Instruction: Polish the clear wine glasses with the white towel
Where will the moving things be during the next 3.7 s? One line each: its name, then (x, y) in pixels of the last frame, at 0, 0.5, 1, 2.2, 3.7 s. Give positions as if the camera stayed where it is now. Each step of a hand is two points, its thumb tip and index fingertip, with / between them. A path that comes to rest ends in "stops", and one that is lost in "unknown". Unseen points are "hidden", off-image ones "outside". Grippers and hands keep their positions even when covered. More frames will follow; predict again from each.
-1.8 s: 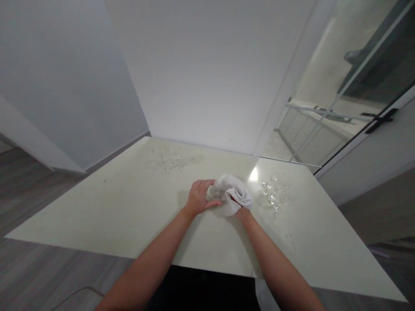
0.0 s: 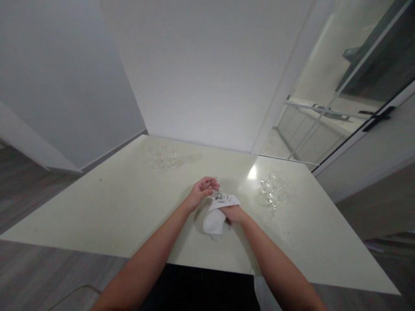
white towel: (217, 215) (220, 220) (216, 198) (219, 206) (217, 241)
clear wine glass: (218, 193) (216, 191) (205, 181) (214, 179) (253, 176)
left hand: (214, 192)/(215, 182) (216, 195)/(218, 183) (205, 179)/(202, 172) (217, 189)/(216, 189) (251, 189)/(252, 179)
right hand: (215, 205)/(212, 203) (215, 205)/(213, 202) (224, 191)/(221, 187) (222, 193)/(218, 191) (217, 236)/(211, 230)

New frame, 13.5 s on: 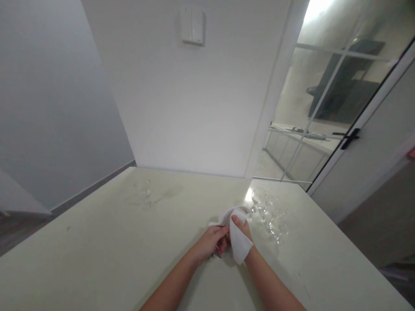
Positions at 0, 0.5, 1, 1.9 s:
clear wine glass: (226, 233) (226, 235) (225, 236) (224, 224)
left hand: (229, 226)/(230, 242) (228, 226)/(230, 244) (229, 230)/(226, 242) (227, 233)/(221, 223)

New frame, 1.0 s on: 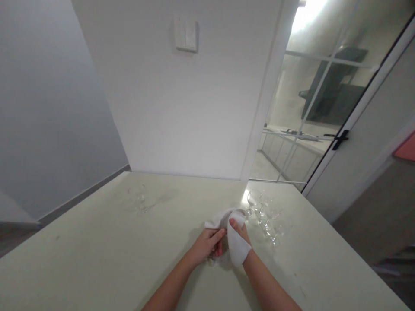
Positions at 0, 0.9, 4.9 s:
white towel: (235, 238) (233, 235) (231, 258)
clear wine glass: (222, 238) (220, 227) (214, 230)
left hand: (226, 232)/(223, 244) (223, 235)/(218, 226) (232, 245)/(225, 229)
right hand: (228, 221)/(228, 224) (230, 219)/(227, 218) (223, 236)/(220, 231)

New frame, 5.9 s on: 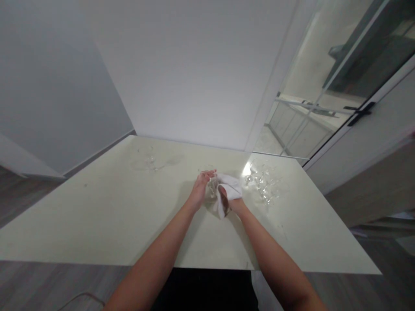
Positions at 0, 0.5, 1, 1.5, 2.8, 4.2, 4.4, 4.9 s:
white towel: (227, 191) (223, 205) (221, 209) (225, 197) (219, 205) (223, 230) (224, 234) (225, 234)
clear wine glass: (211, 184) (217, 185) (217, 184) (205, 177) (210, 174) (245, 179) (247, 179) (251, 177)
left hand: (210, 176)/(213, 175) (216, 180)/(222, 180) (220, 184)/(220, 177) (201, 172)/(205, 167) (216, 179)/(210, 166) (231, 202)/(239, 195) (235, 200)/(242, 193) (241, 202)/(248, 192)
right hand: (216, 190)/(215, 185) (217, 195)/(217, 195) (213, 197)/(213, 197) (229, 182)/(226, 183) (219, 189)/(218, 192) unknown

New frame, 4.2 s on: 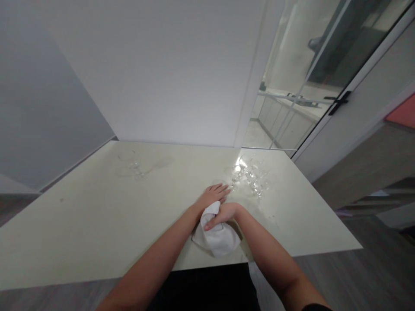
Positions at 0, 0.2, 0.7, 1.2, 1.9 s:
white towel: (217, 228) (218, 232) (219, 232) (215, 227) (210, 219)
left hand: (224, 199)/(231, 192) (227, 197)/(234, 189) (234, 198)/(240, 187) (237, 199)/(242, 187) (228, 182)/(229, 177)

